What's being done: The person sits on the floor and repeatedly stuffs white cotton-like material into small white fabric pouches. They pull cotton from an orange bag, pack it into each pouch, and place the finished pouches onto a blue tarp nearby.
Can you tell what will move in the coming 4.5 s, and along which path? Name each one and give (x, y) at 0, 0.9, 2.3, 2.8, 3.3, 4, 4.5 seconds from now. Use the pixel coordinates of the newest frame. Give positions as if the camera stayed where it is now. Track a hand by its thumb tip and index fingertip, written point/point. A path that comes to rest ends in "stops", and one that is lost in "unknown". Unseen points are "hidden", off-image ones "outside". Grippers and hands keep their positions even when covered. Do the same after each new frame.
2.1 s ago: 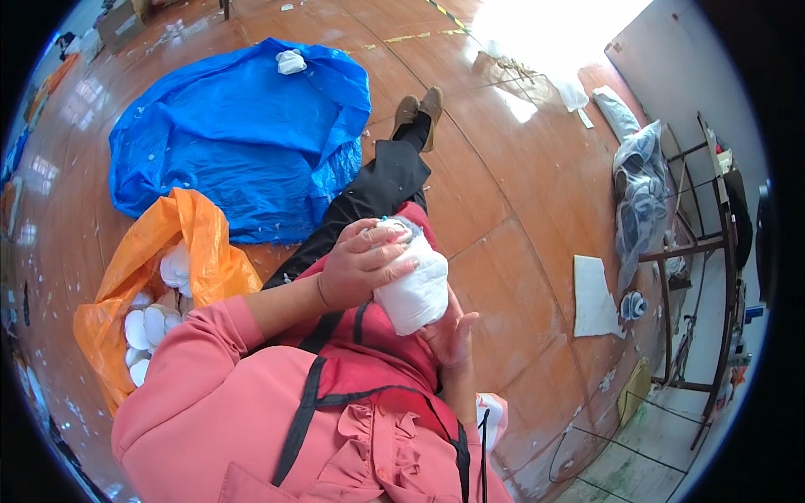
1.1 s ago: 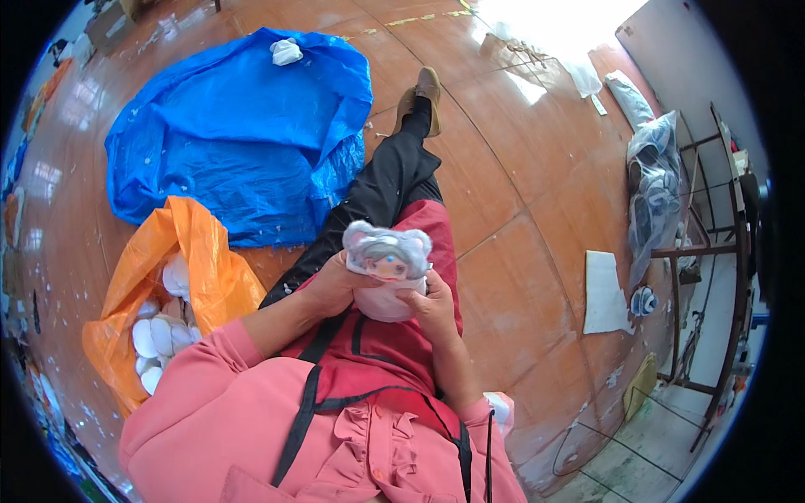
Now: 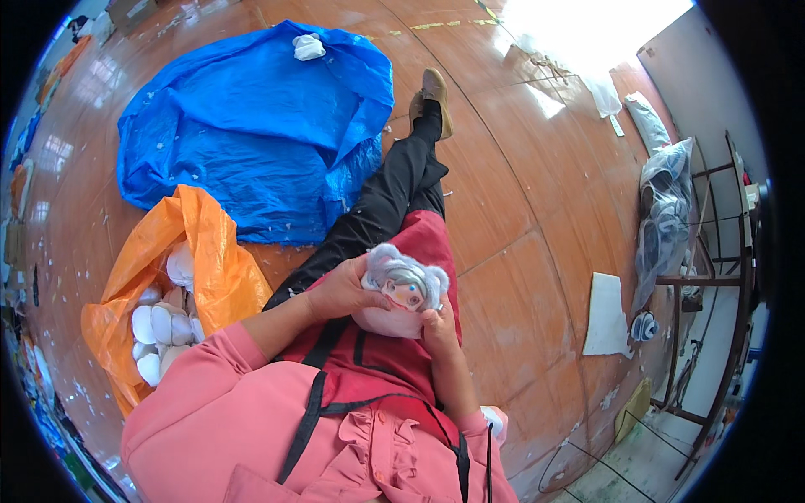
white fabric pouch with gray plush doll head: (400, 293) (415, 273) (401, 249) (293, 206) (279, 136) (286, 82) (286, 82)
left hand: (392, 307)/(401, 263) (411, 291)/(411, 264) (377, 238)/(372, 226) (269, 214)/(264, 211) (244, 141)/(247, 150) (220, 311)/(211, 309) (247, 316)/(230, 312)
right hand: (428, 311)/(420, 270) (421, 288)/(422, 266) (400, 288)/(399, 271) (417, 285)/(410, 275) (423, 285)/(420, 275) (424, 281)/(420, 272) (431, 277)/(425, 268)

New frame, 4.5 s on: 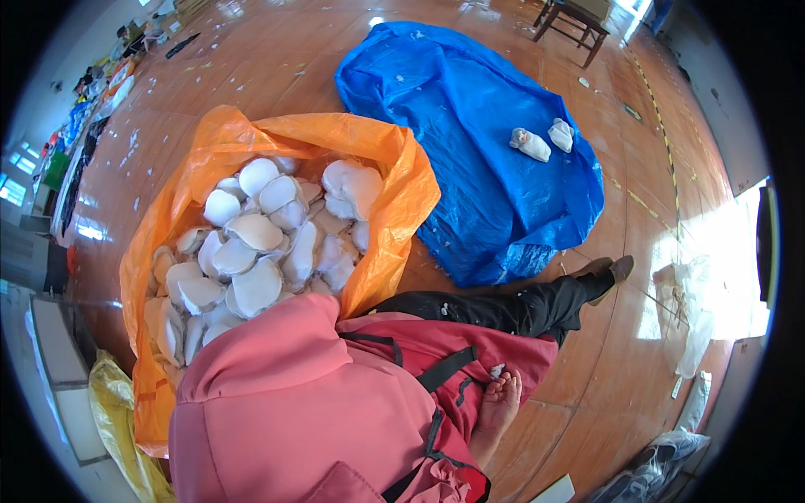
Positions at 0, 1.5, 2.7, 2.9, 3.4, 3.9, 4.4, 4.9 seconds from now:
white fabric pouch with fuzzy seams: hidden (491, 235) (510, 360) (511, 360) (518, 355) (514, 361) stops
left hand: (347, 265)/(336, 247) (450, 211)/(460, 219) (485, 370)/(479, 361) (484, 368)/(483, 359) (495, 396)/(506, 387) (499, 365)/(501, 361) (478, 381)/(484, 367) (497, 371)/(507, 367)
right hand: (515, 380)/(516, 371) (519, 362)/(516, 346) (522, 372)/(515, 357) stops

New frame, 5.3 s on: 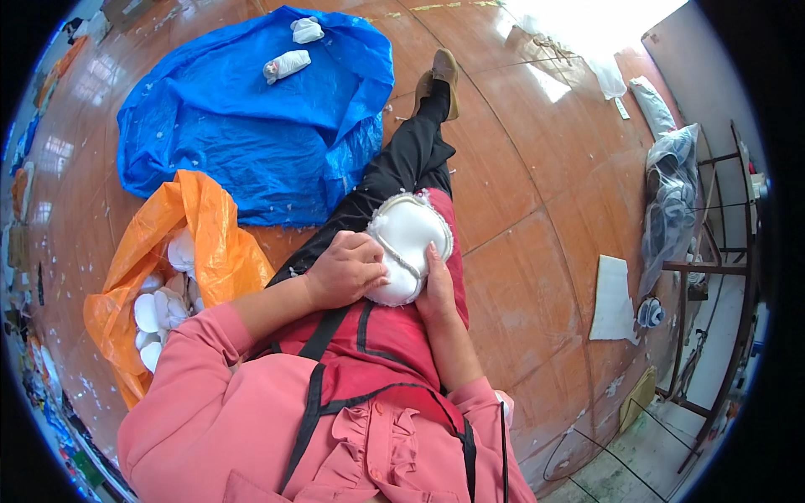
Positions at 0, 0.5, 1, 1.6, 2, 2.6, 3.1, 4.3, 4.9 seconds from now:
white fabric pouch with fuzzy seams: (405, 249) (406, 248) (413, 247) (407, 250) (407, 270) (453, 296) (479, 294) (425, 241) (422, 243)
left hand: (387, 281)/(380, 274) (385, 288)/(379, 281) (393, 272)/(383, 271) (391, 247)/(385, 233) (383, 187)/(383, 190) (421, 180)/(428, 175) (429, 191)/(426, 191) (374, 229)/(371, 226) (395, 270)/(390, 263)
right hand: (431, 242)/(416, 235) (437, 243)/(425, 232) (440, 243)/(427, 233) (439, 244)/(426, 234) (442, 257)/(427, 241) (468, 265)/(438, 252) (477, 266)/(448, 257) (459, 244)/(445, 230) (449, 242)/(437, 228)

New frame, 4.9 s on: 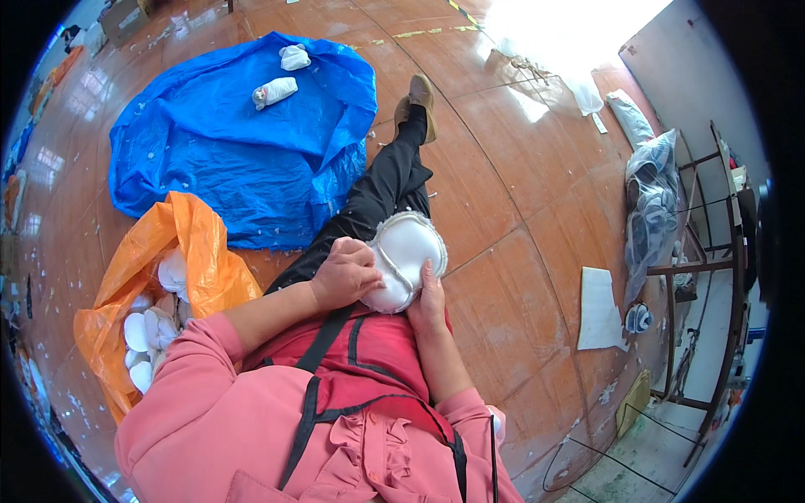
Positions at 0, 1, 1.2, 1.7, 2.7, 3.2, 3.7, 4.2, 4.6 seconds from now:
left hand: (379, 288)/(374, 281) (371, 294)/(380, 288) (372, 300)/(375, 283) (384, 302)/(381, 283) (384, 280)/(384, 275) (378, 304)/(380, 284) (390, 290)/(395, 273) (387, 292)/(375, 285) (387, 276)/(382, 273)

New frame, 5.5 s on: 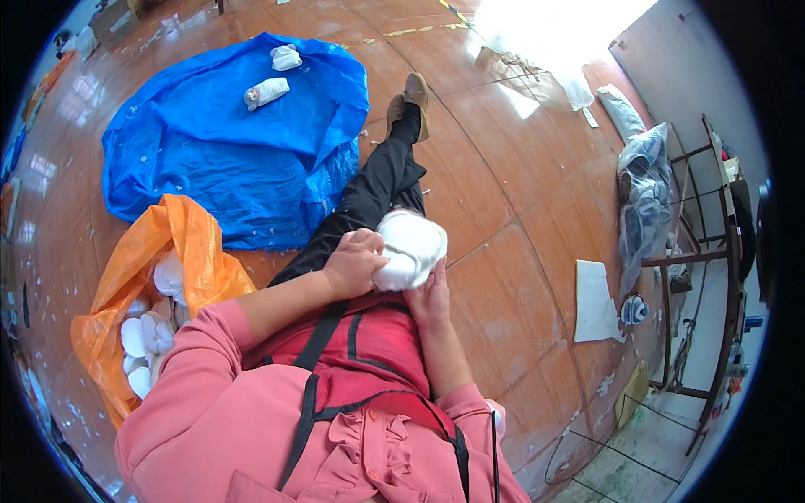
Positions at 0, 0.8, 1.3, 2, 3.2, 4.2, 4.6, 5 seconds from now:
white fabric pouch with fuzzy seams: (409, 250) (372, 265) (377, 264) (374, 240) (362, 266) (396, 290) (397, 291) (389, 288)
left hand: (382, 277)/(382, 267) (339, 240)/(354, 239) (356, 243)/(369, 239) (347, 219)/(358, 213) (343, 242)/(352, 222) (393, 293)/(394, 268) (391, 295)/(386, 267) (384, 295)/(370, 240)
right hand: (443, 257)/(423, 244) (406, 271)/(408, 252) (405, 264)/(409, 249) (399, 278)/(400, 257) (397, 277)/(389, 274) (430, 268)/(426, 252) (430, 260)/(409, 251) (426, 263)/(412, 249)

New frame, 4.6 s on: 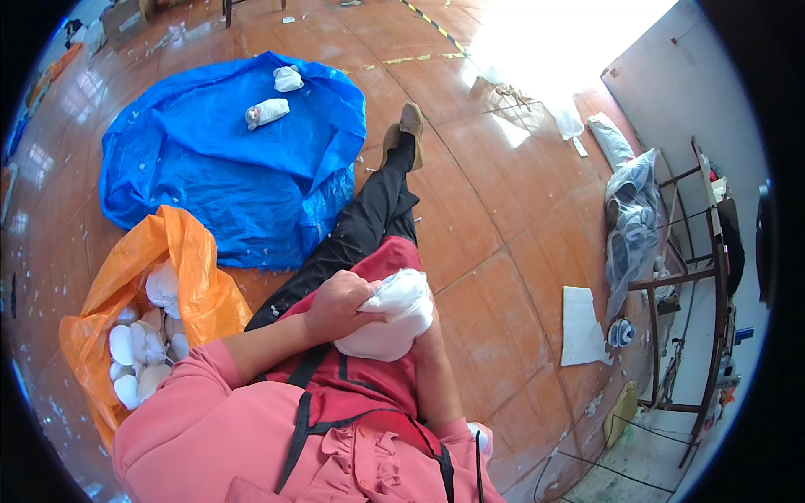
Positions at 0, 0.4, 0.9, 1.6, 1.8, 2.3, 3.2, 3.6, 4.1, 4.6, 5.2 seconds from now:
white fabric pouch with fuzzy seams: (390, 314) (382, 311) (378, 300) (384, 301) (385, 300) (385, 303) (382, 304) (383, 298) (369, 277) (397, 296) (378, 310)
left hand: (384, 318)/(380, 292) (377, 318)/(365, 264) outside unknown
right hand: (422, 286)/(402, 276) (418, 289)/(404, 275) (403, 290)/(395, 278) (410, 281)/(395, 270) (410, 282)/(396, 272) (418, 281)/(400, 271) (416, 282)/(399, 271) (410, 280)/(395, 271) (395, 279)/(384, 271) (422, 279)/(414, 266) (388, 293)/(400, 269)

